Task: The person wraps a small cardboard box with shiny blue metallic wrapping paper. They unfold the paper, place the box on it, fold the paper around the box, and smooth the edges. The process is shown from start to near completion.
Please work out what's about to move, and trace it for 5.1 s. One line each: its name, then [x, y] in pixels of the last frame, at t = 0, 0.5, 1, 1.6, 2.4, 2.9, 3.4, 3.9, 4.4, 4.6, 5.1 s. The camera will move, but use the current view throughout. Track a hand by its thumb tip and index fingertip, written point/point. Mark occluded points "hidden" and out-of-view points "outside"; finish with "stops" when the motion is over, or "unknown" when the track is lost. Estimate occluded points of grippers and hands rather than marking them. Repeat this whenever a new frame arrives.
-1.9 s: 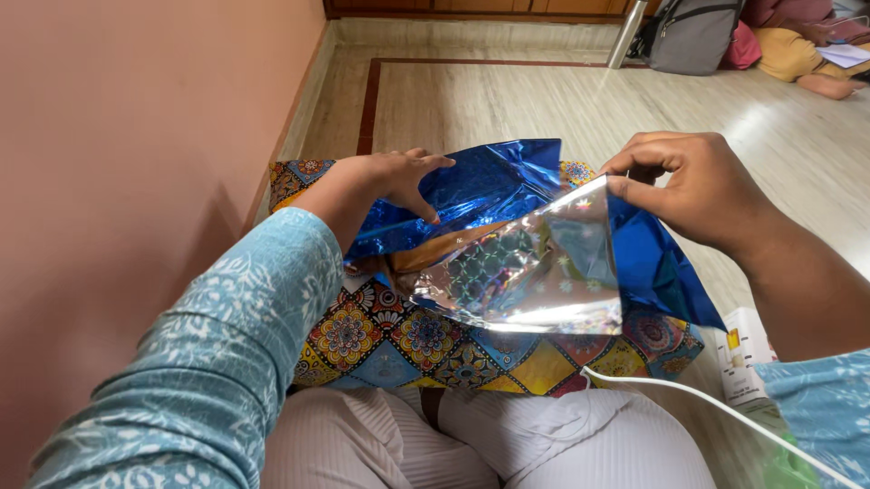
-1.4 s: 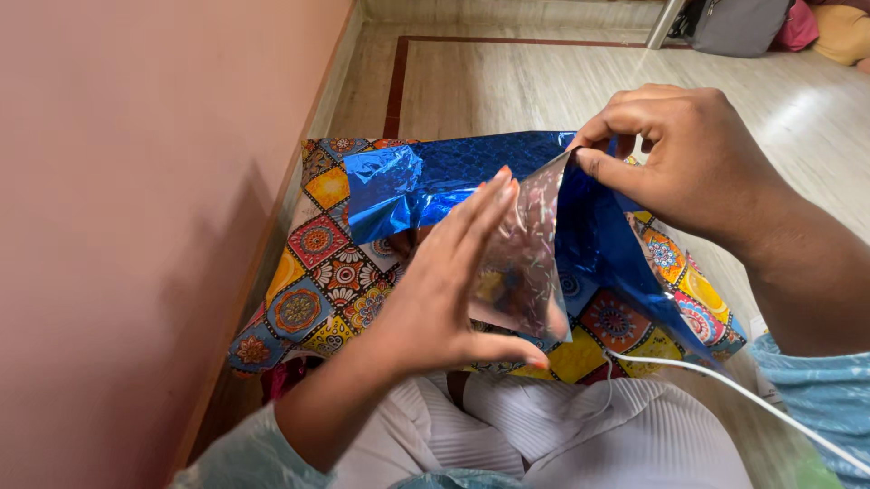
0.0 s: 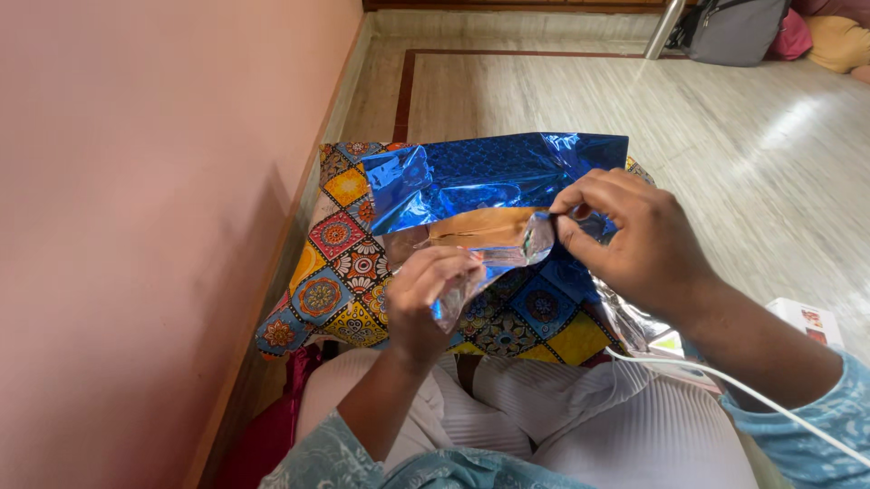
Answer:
blue metallic wrapping paper: [503, 217] [508, 238] [504, 253] [519, 231] [525, 147] [516, 135] [501, 170] [501, 187] [524, 147] [528, 150] [513, 159]
left hand: [482, 273]/[471, 258] [395, 245]/[404, 228] [385, 247]/[391, 231] [356, 224]/[367, 212] [349, 72]/[359, 87] [374, 72]/[375, 88] [382, 128]/[374, 140] [393, 53]/[383, 59] [506, 147]/[492, 107] [505, 152]/[491, 112] [470, 183]/[489, 115]
right hand: [559, 231]/[563, 210] [606, 351]/[596, 299] [674, 406]/[625, 358] [787, 246]/[790, 250] [714, 73]/[714, 58] [640, 70]/[641, 71] [602, 130]/[606, 139] [612, 140]/[616, 149] [625, 118]/[634, 136] [595, 82]/[596, 84] [545, 161]/[524, 129]

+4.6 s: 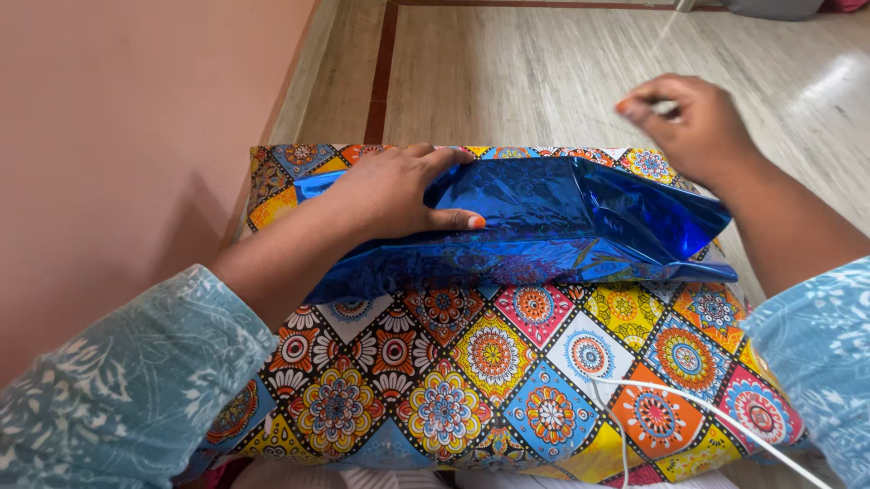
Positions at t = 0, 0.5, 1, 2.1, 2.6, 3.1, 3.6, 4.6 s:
blue metallic wrapping paper: [517, 224] [496, 231] [494, 235] [491, 259] [480, 256] [480, 260] [494, 304] [498, 376]
left hand: [479, 234]/[465, 159] [427, 278]/[463, 162] [424, 286]/[465, 168] [433, 344]/[463, 261] [445, 261]/[441, 233] [438, 233]/[411, 191] [441, 288]/[416, 228] [465, 330]/[444, 280]
right hand: [626, 110]/[625, 109] [542, 242]/[515, 177] [532, 213]/[527, 195] [543, 301]/[522, 183] [517, 218]/[522, 175] [531, 220]/[525, 200] [565, 274]/[560, 245] [584, 345]/[587, 327]

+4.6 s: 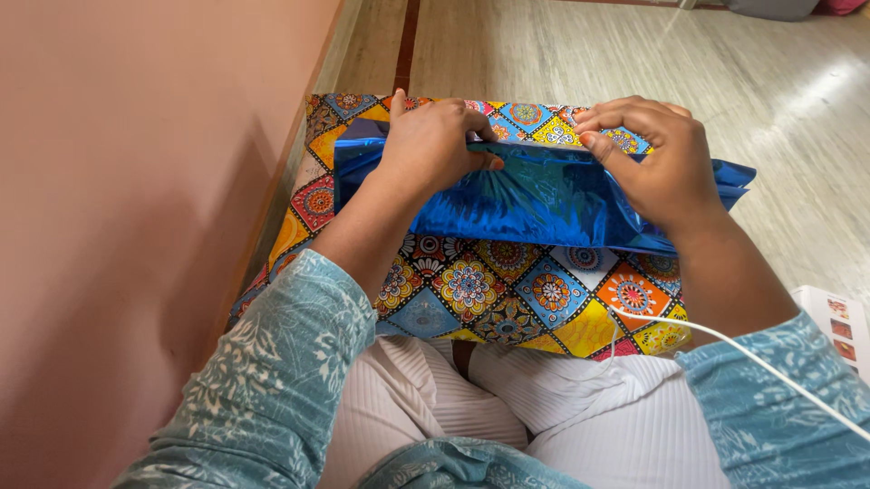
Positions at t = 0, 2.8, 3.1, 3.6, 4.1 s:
blue metallic wrapping paper: [523, 193] hidden [538, 200] [510, 204] [509, 206]
strip of clear tape: hidden hidden hidden [530, 163] [541, 125]
right hand: [580, 148]/[582, 138] [543, 450]/[540, 442] [580, 390]/[576, 382] [530, 156]/[524, 163] [539, 118]/[534, 122]

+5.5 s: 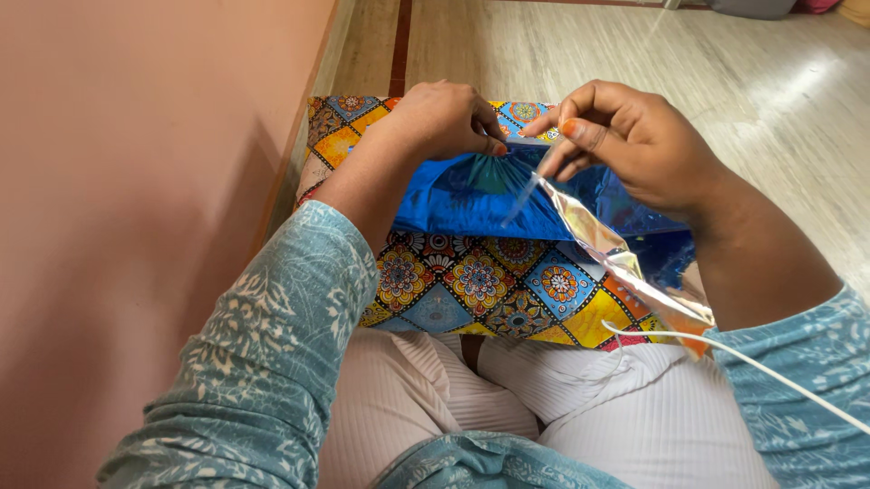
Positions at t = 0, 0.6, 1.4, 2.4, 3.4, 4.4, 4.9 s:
blue metallic wrapping paper: [510, 194] [511, 193] [518, 193] [506, 195] [555, 185] [528, 153] [516, 142]
strip of clear tape: [521, 201] [523, 167] [516, 158] hidden hidden hidden hidden
left hand: [500, 159]/[496, 138] [501, 152]/[496, 132] [501, 165]/[530, 116] [503, 172]/[524, 146] [497, 159]/[527, 143] [479, 118]/[502, 107] [473, 97]/[485, 94]
right hand: [575, 126]/[559, 133] [546, 145]/[543, 146] [541, 107]/[547, 109] [566, 95]/[555, 93] [513, 248]/[502, 219] [562, 162]/[555, 133] [561, 124]/[550, 100]

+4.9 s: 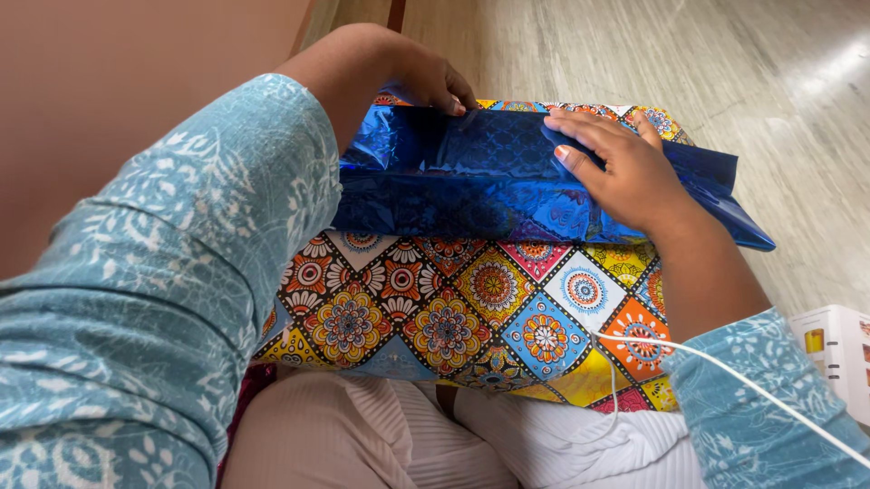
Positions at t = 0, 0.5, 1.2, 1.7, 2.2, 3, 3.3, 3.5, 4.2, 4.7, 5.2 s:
blue metallic wrapping paper: [510, 174] [526, 180] [560, 204] [562, 233] [556, 234] [549, 226] [566, 249] [573, 248] [574, 291] [555, 287] [573, 286]
strip of clear tape: hidden hidden hidden hidden [544, 135] [567, 119] [576, 123] [585, 119] [593, 162] stops
left hand: [460, 118]/[476, 112] [505, 217]/[510, 94] [473, 215]/[577, 90] [457, 194]/[586, 92] [516, 236]/[456, 192] [502, 226]/[472, 193] [546, 357]/[493, 281] [597, 446]/[502, 311] [574, 458]/[510, 366] [548, 475]/[561, 428] [550, 469]/[563, 443]
right hand: [563, 159]/[550, 128] [569, 167]/[558, 128] [625, 193]/[612, 150] [607, 234]/[602, 184] [604, 234]/[594, 177] [595, 240]/[600, 190] [643, 257]/[643, 215] [649, 269]/[647, 227] [617, 428]/[608, 399] [631, 424]/[621, 394] [621, 358]/[625, 310]

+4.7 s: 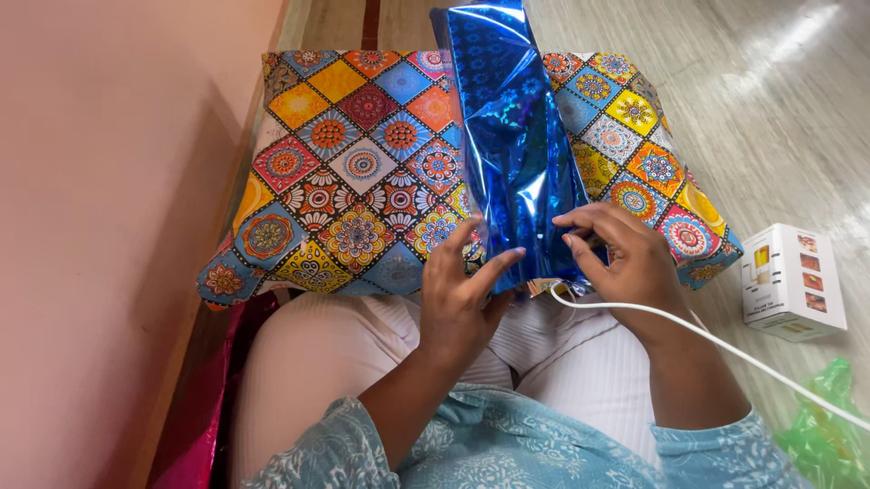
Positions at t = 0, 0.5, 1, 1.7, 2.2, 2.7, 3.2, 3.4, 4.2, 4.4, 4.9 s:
blue metallic wrapping paper: [514, 149] [526, 146] [524, 144] [538, 145] [538, 147] [535, 142] [530, 148] [531, 154] [529, 158] [527, 149] [532, 165]
strip of clear tape: [536, 45] [537, 46] [543, 41] [558, 47] [559, 51] [554, 44] [546, 49] [550, 54] [551, 58] [548, 54] [554, 60]
left hand: [512, 298]/[519, 251] [512, 282]/[519, 253] [518, 267]/[525, 244] [548, 273]/[558, 226] [537, 272]/[546, 260] [528, 263]/[529, 255] [517, 257]/[511, 261] [513, 259]/[510, 260] [518, 273]/[516, 274] [521, 278]/[519, 277] [520, 280]/[522, 268]
right hand: [567, 244]/[561, 223] [562, 201]/[566, 171] [561, 206]/[559, 172] [570, 208]/[559, 183] [575, 210]/[565, 188] [574, 211]/[564, 194] [570, 236]/[559, 225] [580, 235]/[573, 218] [535, 306]/[562, 259] [526, 302]/[552, 256] [573, 281]/[583, 237]

